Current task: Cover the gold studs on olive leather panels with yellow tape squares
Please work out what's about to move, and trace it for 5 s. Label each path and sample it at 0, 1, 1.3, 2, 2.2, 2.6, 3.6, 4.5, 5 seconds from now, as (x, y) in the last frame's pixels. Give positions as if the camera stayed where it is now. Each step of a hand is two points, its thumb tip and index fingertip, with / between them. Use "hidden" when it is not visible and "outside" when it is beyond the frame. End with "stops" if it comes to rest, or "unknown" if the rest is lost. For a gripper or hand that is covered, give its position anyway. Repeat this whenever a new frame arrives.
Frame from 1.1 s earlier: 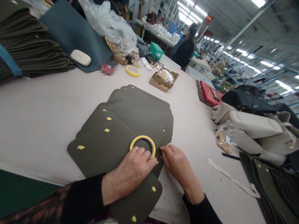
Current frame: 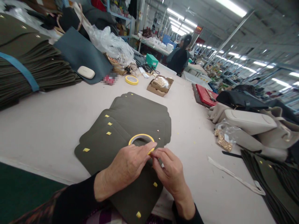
yellow tape roll: (142, 144) (141, 140) (140, 140) (139, 137) (141, 135) (143, 142) (136, 135) (137, 131) (139, 135)
left hand: (148, 156)/(155, 145) (148, 153)/(148, 155) (147, 153)/(148, 155) (148, 146)/(149, 149) (147, 145)/(153, 146) (151, 152)/(157, 141) (143, 146)/(145, 147) (143, 143)/(146, 144) (147, 146)/(155, 136)
right hand: (156, 157)/(151, 157) (161, 138)/(160, 141) (160, 137)/(159, 138) (159, 140)/(158, 143) (158, 152)/(157, 156) (158, 152)/(154, 152) (159, 138)/(157, 141) (158, 137)/(156, 141) (160, 141)/(156, 138)

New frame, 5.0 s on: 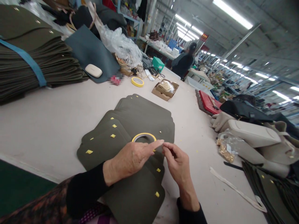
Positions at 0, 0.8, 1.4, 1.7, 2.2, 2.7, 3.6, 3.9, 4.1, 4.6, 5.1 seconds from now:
yellow tape roll: (144, 141) (143, 148) (145, 144) (143, 144) (143, 143) (143, 141) (144, 146) (142, 144) (146, 141) (146, 130) (141, 131)
left hand: (152, 153)/(161, 143) (152, 160)/(150, 165) (149, 159)/(150, 161) (147, 159)/(150, 161) (148, 158)/(150, 160) (148, 154)/(150, 156) (152, 159)/(160, 148) (149, 157)/(151, 162) (156, 157)/(154, 162) (152, 140)/(153, 142) (147, 143)/(149, 145)
right hand: (165, 148)/(161, 145) (160, 163)/(157, 165) (163, 155)/(163, 158) (161, 161)/(160, 166) (161, 161)/(159, 154) (158, 160)/(156, 165) (161, 160)/(155, 161) (161, 161)/(155, 161) (164, 151)/(161, 154) (166, 143)/(164, 143) (159, 150)/(157, 153)

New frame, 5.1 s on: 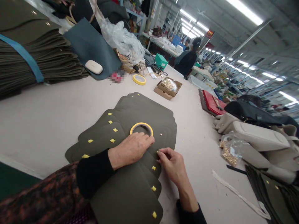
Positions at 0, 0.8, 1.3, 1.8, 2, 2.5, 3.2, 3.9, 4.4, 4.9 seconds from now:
yellow tape roll: (142, 132) (141, 132) (144, 132) (146, 141) (144, 142) (144, 138) (141, 139) (142, 134) (147, 141) (150, 138)
left hand: (147, 145)/(149, 146) (146, 145)/(149, 146) (150, 145)/(158, 143) (152, 156)/(160, 148) (150, 154)/(152, 156) (152, 151)/(152, 154) (146, 152)/(148, 155) (149, 146)/(153, 147) (154, 153)/(161, 147) (159, 152)/(158, 154)
right hand: (160, 152)/(158, 156) (160, 154)/(156, 157) (158, 155)/(154, 159) (161, 158)/(155, 158) (161, 157)/(155, 158) (163, 141)/(161, 143) (164, 139)/(163, 138) (159, 151)/(156, 153) (161, 155)/(156, 156) (165, 152)/(163, 154)

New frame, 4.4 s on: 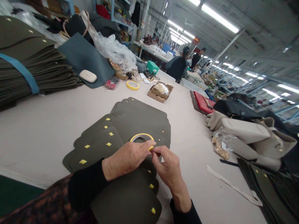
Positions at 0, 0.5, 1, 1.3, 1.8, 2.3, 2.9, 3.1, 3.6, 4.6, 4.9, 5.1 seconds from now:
yellow tape roll: (142, 142) (144, 138) (141, 134) (140, 133) (140, 133) (143, 135) (146, 140) (145, 141) (141, 138) stops
left hand: (149, 152)/(155, 146) (153, 150)/(152, 152) (150, 144)/(150, 147) (145, 143)/(147, 145) (146, 144)/(146, 146) (149, 145)/(153, 145) (151, 150)/(157, 144) (152, 151)/(153, 152) (149, 150)/(148, 152) (149, 151)/(148, 152) (150, 149)/(151, 151) (151, 148)/(151, 151)
right hand: (156, 153)/(151, 154) (159, 149)/(157, 152) (162, 140)/(162, 142) (159, 140)/(158, 143) (163, 139)/(162, 138) (160, 139)/(158, 140) (158, 152)/(153, 152) (160, 155)/(155, 155) (159, 154)/(160, 157) (160, 157)/(157, 159) (157, 155)/(155, 159) (156, 159)/(154, 165)

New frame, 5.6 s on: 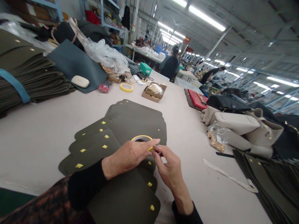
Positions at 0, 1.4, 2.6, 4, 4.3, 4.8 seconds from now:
yellow tape roll: (143, 142) (140, 130) (140, 131) (143, 133) (145, 134) (142, 135)
left hand: (150, 152)/(158, 141) (147, 139)/(148, 140) (148, 141)/(148, 141) (151, 141)/(151, 144) (153, 143)/(153, 145) (147, 145)/(149, 147)
right hand: (157, 154)/(152, 151) (162, 141)/(162, 143) (160, 144)/(157, 148) (157, 143)/(155, 143) (160, 136)/(160, 139) (159, 136)/(158, 136)

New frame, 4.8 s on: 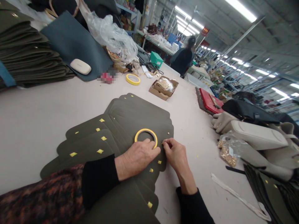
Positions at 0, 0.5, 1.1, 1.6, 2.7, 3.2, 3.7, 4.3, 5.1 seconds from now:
left hand: (151, 153)/(153, 156) (152, 156)/(151, 158) (155, 152)/(161, 147) (156, 155)/(160, 153) (153, 150)/(154, 151) (154, 151)/(154, 150) (154, 151)/(155, 152) (156, 152)/(165, 140) (158, 149)/(156, 153)
right hand: (166, 143)/(163, 142) (166, 145)/(162, 145) (165, 154)/(161, 150) (163, 156)/(158, 157) (167, 154)/(166, 158) (169, 155)/(169, 149) (167, 155)/(164, 159) (166, 156)/(161, 151) (163, 150)/(163, 153)

